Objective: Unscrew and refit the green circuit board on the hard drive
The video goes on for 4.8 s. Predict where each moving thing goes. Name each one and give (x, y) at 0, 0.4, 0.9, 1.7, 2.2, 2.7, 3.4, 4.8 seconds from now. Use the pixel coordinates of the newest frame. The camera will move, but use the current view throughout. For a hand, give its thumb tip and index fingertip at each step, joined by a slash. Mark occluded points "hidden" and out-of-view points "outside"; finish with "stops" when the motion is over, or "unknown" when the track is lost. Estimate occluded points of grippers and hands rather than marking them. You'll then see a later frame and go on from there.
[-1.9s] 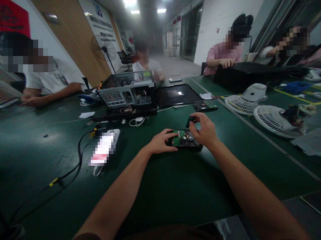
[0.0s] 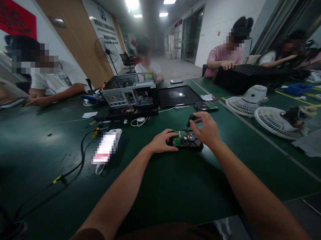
left hand: (177, 151)/(179, 134) (178, 150)/(179, 135) (176, 141)/(176, 130) stops

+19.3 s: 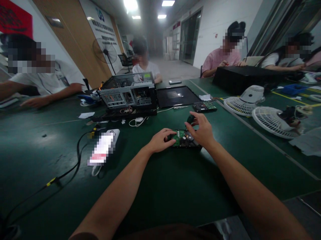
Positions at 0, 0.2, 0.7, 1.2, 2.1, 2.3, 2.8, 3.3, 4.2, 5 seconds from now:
screwdriver with dark green handle: (190, 121) (198, 117) (215, 122) (210, 124) (211, 125) (210, 126) hidden hidden (200, 116) (187, 123)
left hand: (175, 142)/(177, 134) (175, 142)/(177, 134) (176, 144)/(177, 133) (177, 145)/(177, 133) (177, 146)/(177, 133) (177, 148)/(177, 132) (177, 150)/(175, 128) (178, 152)/(177, 134) (178, 155)/(179, 135) (179, 145)/(179, 133)
right hand: (188, 123)/(191, 112) (197, 117)/(203, 106) (214, 121)/(215, 118) (208, 123)/(209, 121) (209, 125)/(209, 124) (208, 125)/(209, 125) (180, 132)/(180, 132) (176, 134)/(176, 134) (197, 118)/(199, 107) (182, 125)/(185, 118)

